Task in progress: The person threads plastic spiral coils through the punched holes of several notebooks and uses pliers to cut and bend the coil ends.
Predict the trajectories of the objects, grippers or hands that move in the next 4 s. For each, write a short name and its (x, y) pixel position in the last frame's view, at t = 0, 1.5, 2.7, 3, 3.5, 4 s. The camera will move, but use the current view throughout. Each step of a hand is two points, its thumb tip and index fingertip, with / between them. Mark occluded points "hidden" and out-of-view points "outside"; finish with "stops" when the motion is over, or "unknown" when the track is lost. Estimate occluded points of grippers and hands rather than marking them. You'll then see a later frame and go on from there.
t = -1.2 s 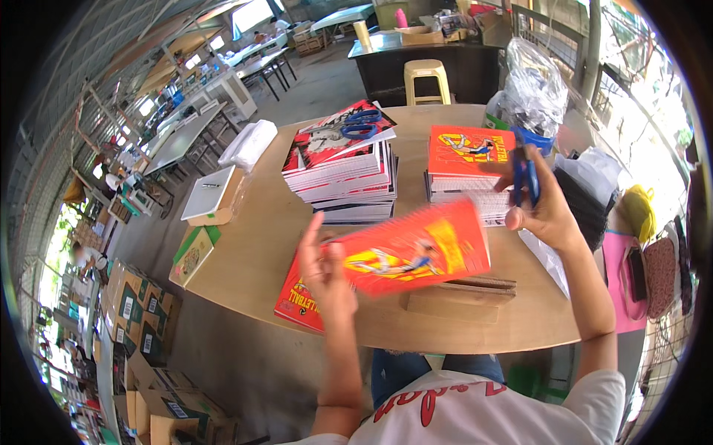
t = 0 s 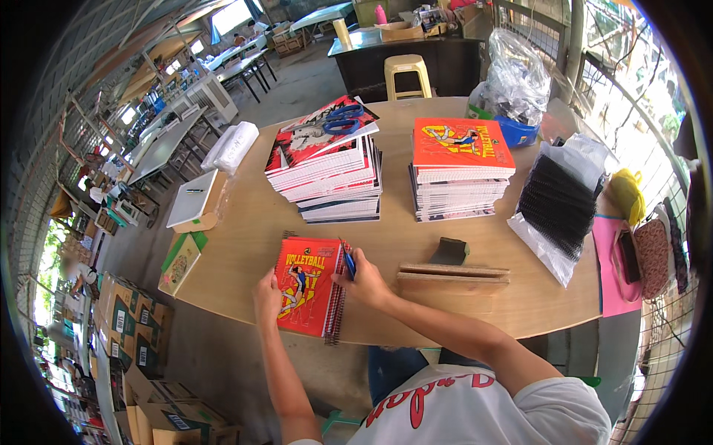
orange volleyball notebook: (462, 144) (410, 260) (437, 267) (442, 268) stops
blue-handled pliers: (349, 259) (492, 234) stops
black spiral coil: hidden hidden hidden (513, 255) (510, 266) (508, 272)
left hand: (272, 276)/(270, 265) (379, 280)/(364, 254) (492, 271)/(493, 253) (486, 267)/(484, 261) (487, 274)/(484, 267) (486, 274)/(486, 269)
right hand: (333, 281)/(350, 264) (472, 265)/(477, 260) (538, 222)/(532, 209) (513, 256)/(506, 247) (505, 273)/(503, 266) (499, 280)/(501, 267)

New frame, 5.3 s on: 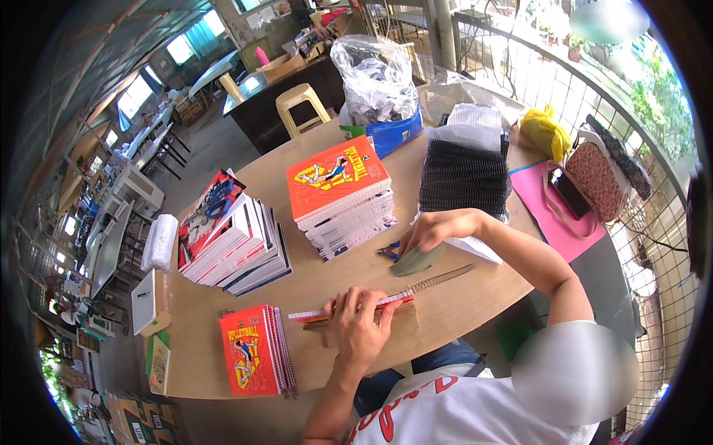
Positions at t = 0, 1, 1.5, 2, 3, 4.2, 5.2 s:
dark green rubber pad: (414, 260) (426, 256) (415, 257) (420, 249) (420, 249) (417, 249) (402, 252)
left hand: (400, 301)/(381, 299) (415, 302)/(405, 285) (406, 299)/(400, 287) (389, 297)/(386, 292) (391, 300)/(390, 297) (399, 298)/(389, 295) (399, 307)/(379, 283)
right hand: (425, 246)/(406, 265) (446, 254)/(405, 261) (419, 271)/(407, 247) (413, 300)/(403, 280) (405, 301)/(406, 290) (426, 270)/(405, 251) (406, 261)/(401, 256)

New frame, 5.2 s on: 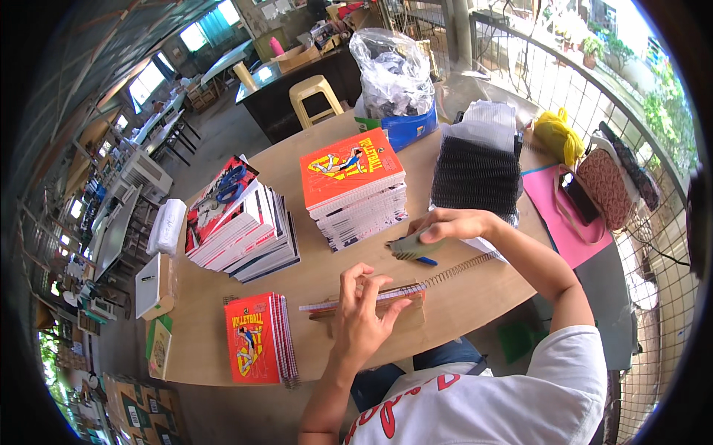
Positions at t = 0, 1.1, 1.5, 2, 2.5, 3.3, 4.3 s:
orange volleyball notebook: (362, 301) (363, 302) (362, 301) (348, 293) (351, 293) stops
blue-handled pliers: (410, 251) (410, 251) (410, 251) (410, 251) (410, 251) (423, 193) (408, 291)
black spiral coil: (443, 276) (445, 282) (447, 278) (431, 255) (438, 260) (431, 259) (437, 253)
dark green rubber pad: (413, 245) (414, 270) (406, 267) (405, 242) (424, 254) (436, 249) (436, 249)
left hand: (407, 301)/(389, 275) (391, 300)/(387, 296) (391, 301)/(384, 294) (381, 282)/(372, 274) (390, 279)/(385, 266) (390, 283)/(381, 273) (385, 277)/(388, 265)
right hand: (416, 254)/(411, 250) (425, 271)/(409, 276) (416, 266)/(409, 261) (413, 266)/(414, 241) (427, 260)/(424, 238) (424, 185)/(413, 179) (413, 292)/(425, 267)

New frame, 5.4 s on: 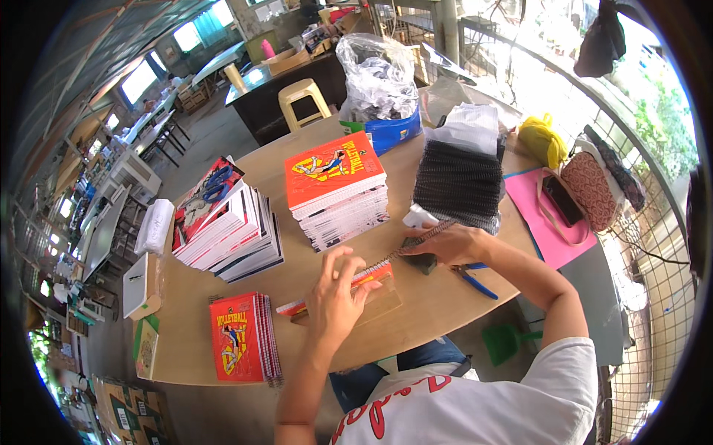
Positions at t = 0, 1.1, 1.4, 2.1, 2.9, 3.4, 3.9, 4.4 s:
black spiral coil: (404, 248) (412, 271) (413, 271) (410, 275) (412, 279) (413, 273) (408, 274) (417, 273)
dark green rubber pad: (420, 257) (392, 241) (395, 245) (380, 267) (381, 263) (381, 255) (374, 268) (389, 255)
left hand: (369, 277)/(362, 269) (374, 292)/(363, 287) (374, 292)/(363, 286) (370, 295)/(358, 292) (374, 295)/(362, 287) (370, 294)/(363, 286) (366, 294)/(351, 286) (374, 293)/(367, 280)
right hand: (440, 263)/(400, 252) (383, 251)/(400, 220) (417, 244)/(373, 248) (384, 272)/(384, 271) (386, 270)/(381, 261) (384, 256)/(383, 257) (374, 265)/(386, 264) (394, 265)/(386, 251)

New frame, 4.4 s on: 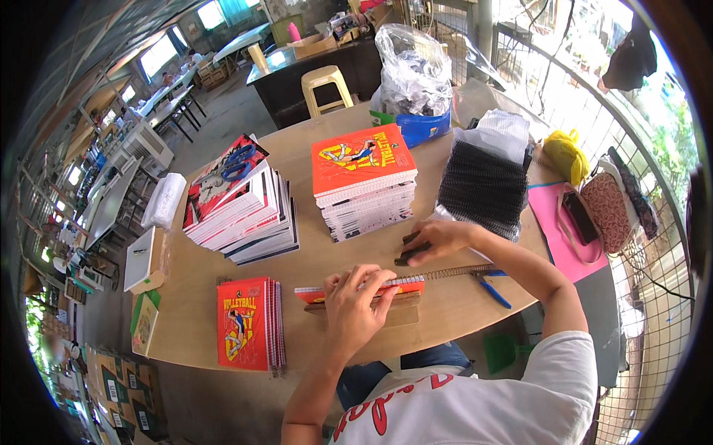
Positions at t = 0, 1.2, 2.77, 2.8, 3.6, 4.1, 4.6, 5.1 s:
dark green rubber pad: (409, 254) (416, 251) (416, 251) (416, 251) (415, 256) (388, 258) (396, 257) (390, 273)
left hand: (394, 292)/(388, 278) (387, 290)/(383, 283) (391, 295)/(388, 287) (391, 295)/(388, 287) (394, 293)/(391, 277) (381, 294)/(366, 287) stops
right hand: (414, 265)/(405, 249) (398, 295)/(398, 284) (403, 298)/(399, 285) (404, 298)/(400, 284) (441, 270)/(403, 269) (403, 256)/(394, 261) (406, 269)/(399, 257) (397, 280)/(397, 270)

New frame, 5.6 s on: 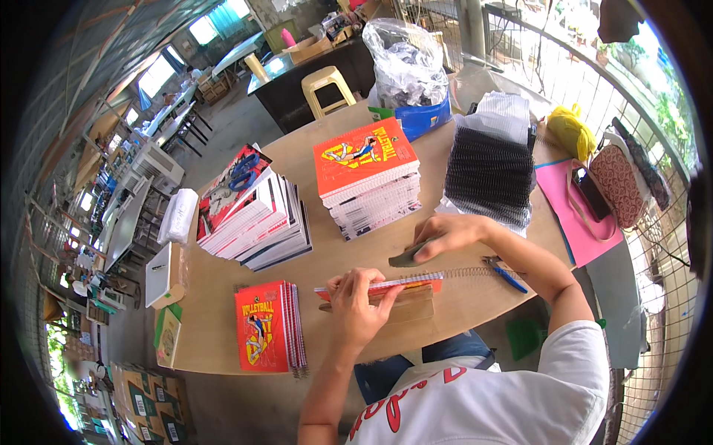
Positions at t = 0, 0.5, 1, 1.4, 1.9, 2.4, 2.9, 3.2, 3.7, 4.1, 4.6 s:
black spiral coil: (444, 275) (437, 272) (430, 272) (423, 275) (421, 278) (409, 275) (407, 275) (409, 277) (405, 275) stops
dark green rubber pad: (409, 257) (404, 265) (397, 262) (388, 268) (381, 268) (381, 259) (375, 257) (373, 266) (366, 263) (356, 276) (348, 272)
left hand: (401, 287)/(381, 279) (397, 286)/(371, 275) (381, 290)/(355, 286) (385, 292)/(356, 277) (386, 294)/(348, 266) (356, 292)/(336, 290) (361, 291)/(338, 284) (346, 294)/(332, 289) (346, 292)/(332, 288) (347, 294)/(325, 283) (347, 297)/(316, 278)
right hand: (418, 260)/(419, 258) (411, 268)/(417, 262) (402, 268)/(398, 261) (395, 266)/(394, 265) (387, 276)/(390, 264) (385, 261)/(376, 264) (375, 257)/(374, 262) (374, 275)/(375, 270) (364, 271)/(370, 265) (358, 276)/(369, 270) (352, 275)/(357, 271)

